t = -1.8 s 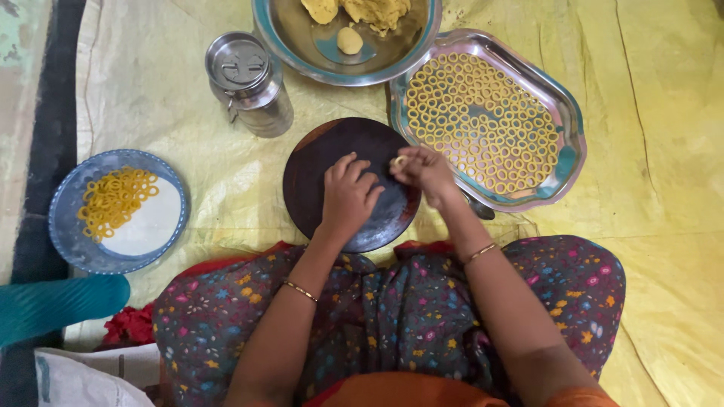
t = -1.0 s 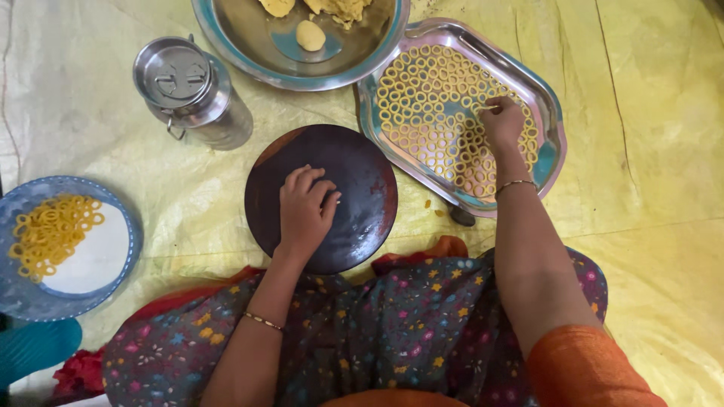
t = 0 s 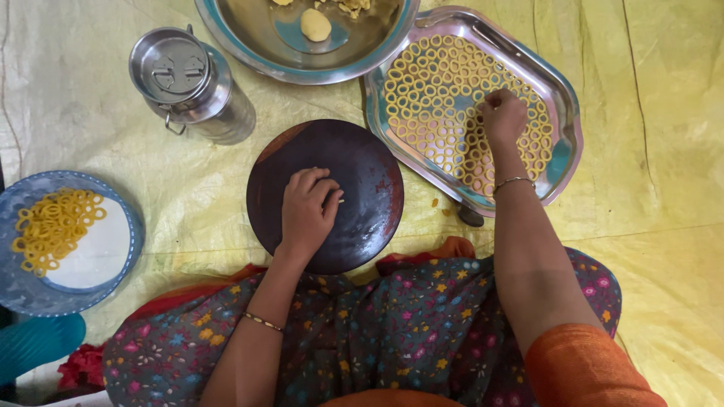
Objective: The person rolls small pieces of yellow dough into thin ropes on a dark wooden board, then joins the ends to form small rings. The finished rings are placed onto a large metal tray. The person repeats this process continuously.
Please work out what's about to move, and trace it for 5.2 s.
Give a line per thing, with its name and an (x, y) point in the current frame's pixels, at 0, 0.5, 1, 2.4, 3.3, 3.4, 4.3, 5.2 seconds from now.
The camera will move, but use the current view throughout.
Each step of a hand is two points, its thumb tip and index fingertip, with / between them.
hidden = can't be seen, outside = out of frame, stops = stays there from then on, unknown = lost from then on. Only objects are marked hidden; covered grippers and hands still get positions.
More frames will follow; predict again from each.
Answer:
right hand: (482, 105)/(489, 100) (496, 108)/(490, 104) (483, 107)/(484, 103) (486, 113)/(495, 113) (497, 114)/(491, 110) (498, 115)/(490, 111) (498, 110)/(499, 101) (503, 110)/(498, 104)

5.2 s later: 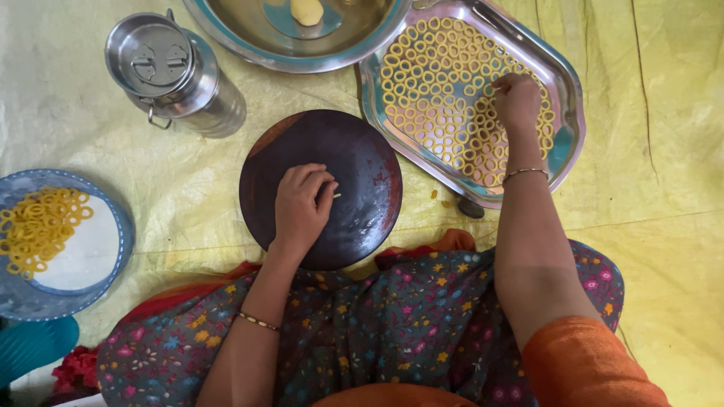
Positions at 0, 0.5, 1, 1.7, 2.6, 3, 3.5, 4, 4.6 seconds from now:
right hand: (501, 89)/(496, 82) (487, 95)/(493, 91) (486, 94)/(490, 87) (499, 99)/(489, 94) (498, 101)/(487, 98) (484, 94)/(484, 89) (474, 93)/(473, 90) (478, 98)/(469, 98) (481, 100)/(472, 97)

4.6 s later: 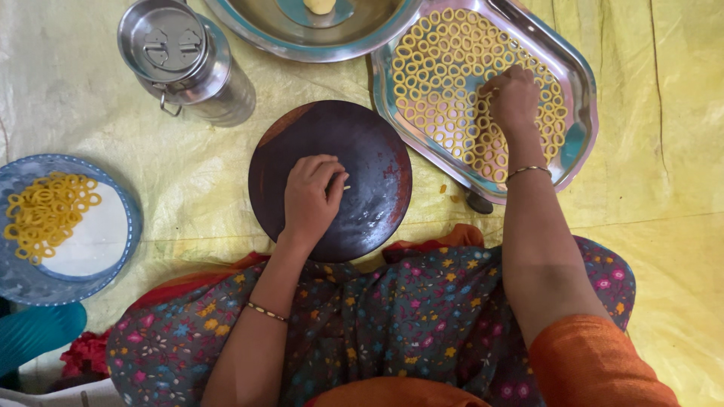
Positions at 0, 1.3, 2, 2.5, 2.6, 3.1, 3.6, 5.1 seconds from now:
thin strand of yellow dough: (345, 188) (342, 186) (332, 177) (321, 167) (316, 166) (314, 167) (323, 167) (334, 169)
left hand: (344, 174)/(340, 170) (338, 171)/(334, 168) (325, 182)/(316, 168) (317, 165)/(315, 155) (308, 163)/(308, 147) (306, 164)/(311, 147) (310, 162)/(318, 150) (332, 163)/(332, 157)
right hand: (494, 95)/(484, 92) (506, 82)/(499, 82) (417, 136)/(414, 130) (355, 176)/(353, 164) (352, 183)/(344, 169) (341, 175)/(338, 169) (345, 169)/(347, 146) (341, 171)/(340, 155)

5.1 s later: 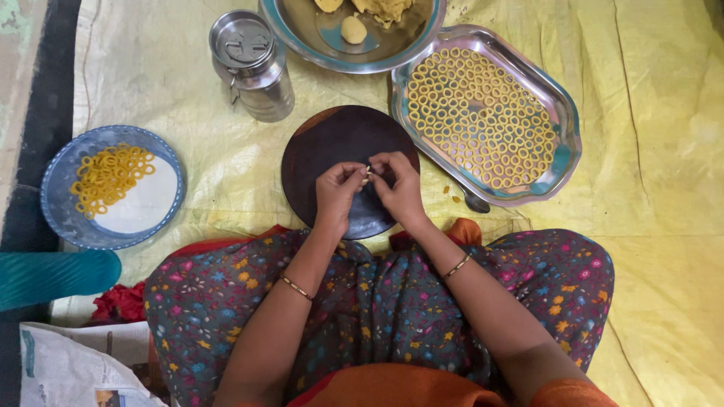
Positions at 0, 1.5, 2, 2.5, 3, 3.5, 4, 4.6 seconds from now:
thin strand of yellow dough: (366, 174) (381, 219) (396, 259) (405, 240) (382, 221) (365, 201) (362, 194) (365, 192)
left hand: (365, 169)/(365, 167) (373, 209)/(377, 213) (387, 242)/(393, 250) (402, 250)/(404, 243) (380, 224)/(381, 219) (363, 206)/(365, 203) (367, 199)/(369, 194) (357, 190)/(366, 189)
right hand: (372, 176)/(373, 161) (385, 213)/(381, 194) (400, 252)/(396, 230) (433, 244)/(432, 223) (404, 235)/(400, 219) (386, 209)/(378, 192) (386, 204)/(363, 187) (379, 193)/(373, 172)

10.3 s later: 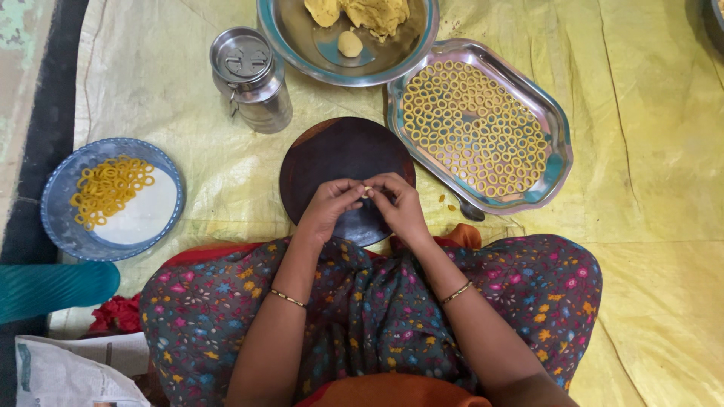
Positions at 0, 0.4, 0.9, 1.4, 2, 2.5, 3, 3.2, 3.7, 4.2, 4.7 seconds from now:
thin strand of yellow dough: (366, 191) (366, 193) (366, 189) (367, 193) (366, 199) (366, 185) (351, 176) (350, 178) (354, 179) (356, 180) (363, 184)
left hand: (360, 188)/(367, 190) (359, 188)/(366, 191) (360, 187)/(364, 190) (359, 184)/(365, 191) (363, 190)/(369, 194) (358, 187)/(365, 184) (353, 189)/(352, 175) (354, 190)/(353, 178) (357, 190)/(356, 180) stops
right hand: (370, 192)/(367, 185) (368, 195)/(366, 188) (371, 196)/(369, 170) (374, 193)/(372, 171) (372, 194)/(368, 177) (381, 185)/(378, 169) (376, 187)/(373, 177) (375, 189)/(371, 179) (373, 191)/(367, 180) (377, 186)/(373, 178) (376, 188)/(374, 177)

